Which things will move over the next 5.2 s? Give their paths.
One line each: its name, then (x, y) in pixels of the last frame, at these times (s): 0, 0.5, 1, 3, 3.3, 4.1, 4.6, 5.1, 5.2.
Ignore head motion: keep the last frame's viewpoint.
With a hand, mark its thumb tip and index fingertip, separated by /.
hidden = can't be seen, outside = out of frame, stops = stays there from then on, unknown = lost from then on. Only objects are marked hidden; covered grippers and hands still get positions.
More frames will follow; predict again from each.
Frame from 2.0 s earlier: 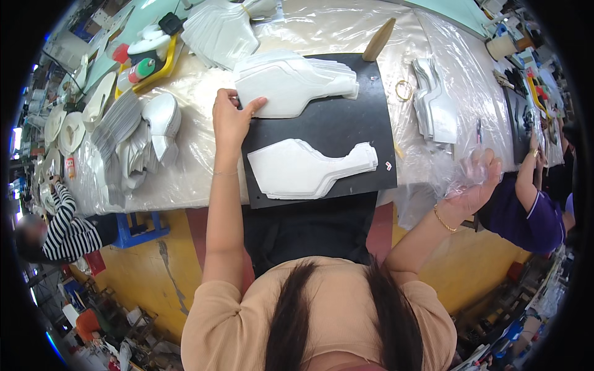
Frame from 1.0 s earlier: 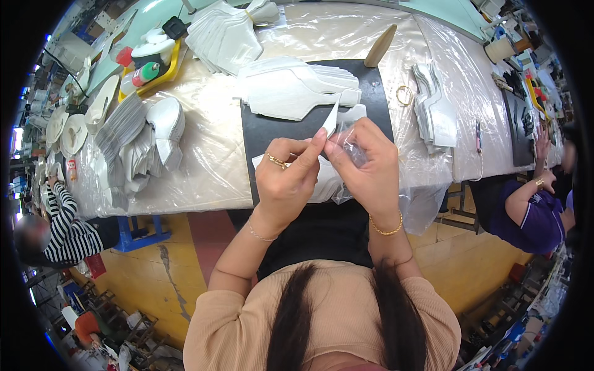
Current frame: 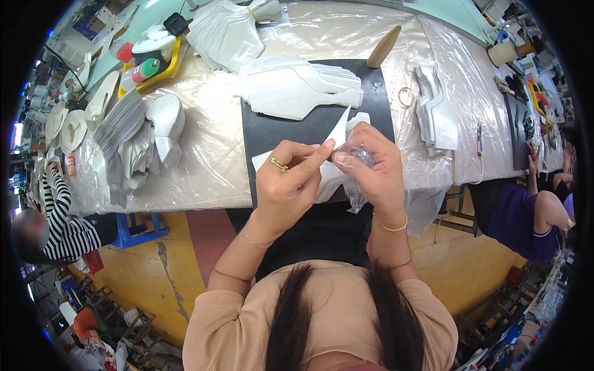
crumpled clear plastic film: (358, 162) (352, 167) (410, 178) (350, 139) (358, 141) (372, 183) (341, 159) (406, 188) (429, 188)
white shoe upper piece: (338, 132) (331, 139) (322, 159) (320, 179) stops
white shoe upper piece: hidden hidden hidden (318, 119) (325, 116) (317, 157) (318, 139) (309, 151) (292, 155)
left hand: (311, 164)/(333, 142) (325, 168)/(322, 140) (277, 150)/(277, 142) (297, 143)/(306, 112) (308, 149)/(329, 123) (284, 150)/(287, 140) (296, 162)/(295, 149) (248, 146)/(246, 137) (234, 144)/(232, 136)
right hand: (335, 158)/(340, 153) (328, 165)/(332, 159) (432, 171)/(433, 164) (319, 135)/(322, 126) (330, 137)/(338, 136) (389, 179)/(388, 179) (303, 164)/(328, 155) (415, 167)/(424, 170) (448, 164)/(454, 164)

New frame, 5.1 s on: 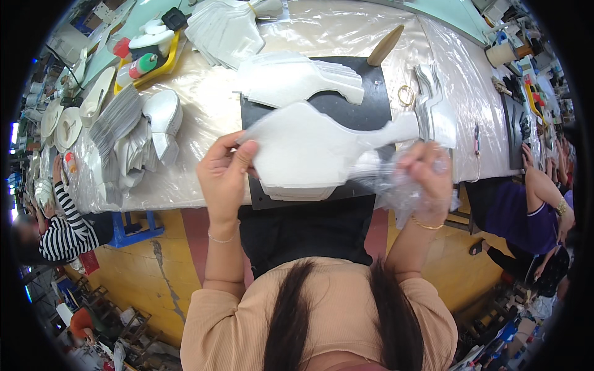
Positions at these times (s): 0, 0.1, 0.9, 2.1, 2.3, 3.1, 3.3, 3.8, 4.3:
crumpled clear plastic film: (407, 185) (429, 186) (420, 179) (332, 187) (332, 186) (334, 185) (348, 185) (419, 174) (466, 206)
white shoe upper piece: (311, 148) (293, 152) (299, 171) (304, 169) (304, 169) (305, 170) stops
left hand: (248, 143)/(247, 134) (234, 140)/(232, 133) (261, 162)/(252, 145) (299, 181)/(301, 156) (299, 181)/(301, 156) (299, 181)/(300, 156) (298, 181)/(304, 157) (296, 183)/(308, 161) (291, 181)/(303, 160)
right hand: (416, 165)/(425, 168) (447, 163)/(454, 162) (403, 157)/(407, 155) (314, 184)/(321, 176) (320, 176)/(325, 174) (324, 174)/(328, 170) (342, 165)/(345, 166) (404, 149)/(411, 155) (500, 200)/(490, 201)

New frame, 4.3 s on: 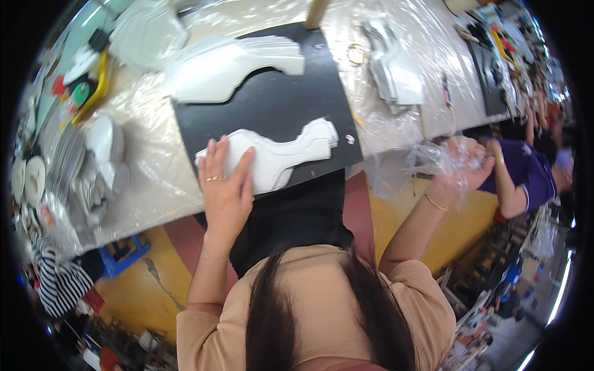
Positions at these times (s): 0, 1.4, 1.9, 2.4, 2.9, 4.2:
white shoe upper piece: (260, 160) (247, 162) (247, 162) (247, 162) (247, 162) hidden
left hand: (245, 175)/(251, 151) (200, 97)/(173, 81) (200, 67)/(159, 48) (209, 110)/(176, 84) (221, 92)/(192, 66) (251, 203)/(236, 145)
right hand: (483, 155)/(472, 157) (355, 140)/(356, 128) (372, 166)/(371, 160) (385, 157)/(389, 153) (359, 152)/(357, 133) (260, 174)/(262, 127)

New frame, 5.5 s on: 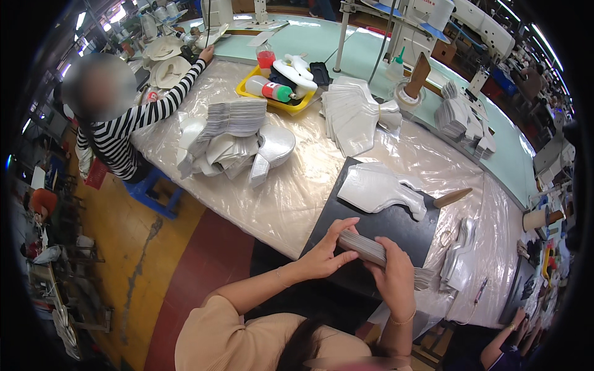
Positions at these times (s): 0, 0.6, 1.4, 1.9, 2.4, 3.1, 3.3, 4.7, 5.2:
fanned stack of white shoe pieces: (376, 187) (376, 187) (376, 187) (376, 187) (383, 179) (361, 194) (355, 216) (368, 223) (368, 223)
stack of white shoe pieces: (366, 249) (359, 250) (361, 266) (405, 258) (416, 250) (418, 216) (408, 200) stops
left hand: (357, 259)/(359, 221) (347, 261)/(345, 220) (346, 266)/(348, 252) (365, 233)/(373, 188) (387, 196)/(412, 163) (363, 204)/(378, 197) (372, 239)/(388, 232) (346, 261)/(362, 250) (345, 273)/(353, 260)
right hand: (366, 265)/(379, 234) (366, 268)/(383, 233) (366, 281)/(381, 260) (407, 270)/(419, 260) (422, 259)/(431, 253) (424, 224)/(432, 220) (417, 205)/(427, 199) (358, 259)/(360, 257) (353, 269)/(352, 268)

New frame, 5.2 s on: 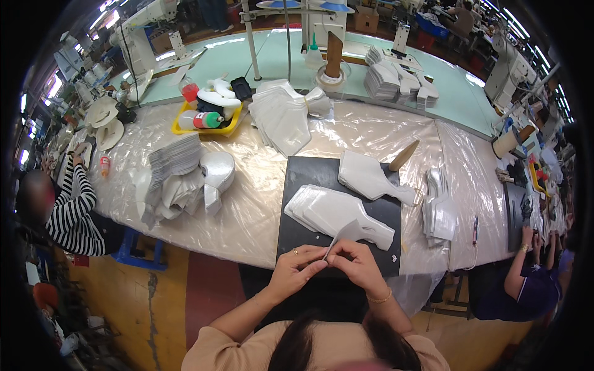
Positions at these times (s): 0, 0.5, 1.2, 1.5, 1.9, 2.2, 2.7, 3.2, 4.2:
white shoe upper piece: (343, 236) (332, 247) (335, 252) (338, 259) (337, 258) (335, 265) (328, 259) (333, 264) (320, 259)
small wad of clear plastic film: hidden hidden hidden (376, 264) (378, 251) (393, 258) (412, 267) (418, 273) hidden
left hand: (323, 265)/(326, 251) (318, 249)/(320, 243) (317, 252)/(319, 241) (315, 255)/(319, 243) (315, 255)/(321, 241) (313, 259)/(318, 247) (299, 254)/(301, 241) (298, 257)/(300, 244) (312, 203)/(307, 192)
right hand: (329, 259)/(328, 259) (351, 248)/(352, 252) (358, 258)/(366, 266) (384, 253)/(392, 257) (369, 252)/(382, 246) (363, 267)/(381, 267) (418, 259)/(428, 266) (439, 241)/(441, 255) (335, 236)/(337, 230)

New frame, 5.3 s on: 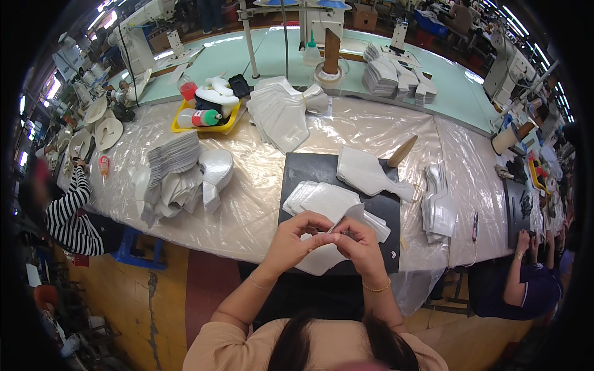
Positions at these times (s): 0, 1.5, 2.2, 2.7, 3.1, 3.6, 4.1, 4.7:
white shoe upper piece: (345, 219) (329, 245) (322, 248) (327, 248) stops
white shoe upper piece: (329, 200) (329, 200) (329, 200) (336, 206) (327, 203) (349, 212) (340, 220) (351, 215)
small wad of clear plastic film: hidden (435, 252) (432, 245) (395, 246) (365, 240) (353, 232) (348, 239) (349, 238)
left hand: (329, 238)/(330, 224) (290, 239)/(292, 233) (290, 241)/(289, 236) (313, 199)/(301, 180) (304, 200)/(301, 188) (318, 230)/(333, 217) (324, 238)/(326, 226) (321, 238)/(325, 227)
right hand: (333, 235)/(333, 238) (453, 244)/(455, 251) (419, 237)/(424, 238) (382, 239)/(385, 236) (348, 232)/(347, 229) (331, 226)/(332, 227) (332, 236)/(334, 235) (325, 239)/(338, 242)

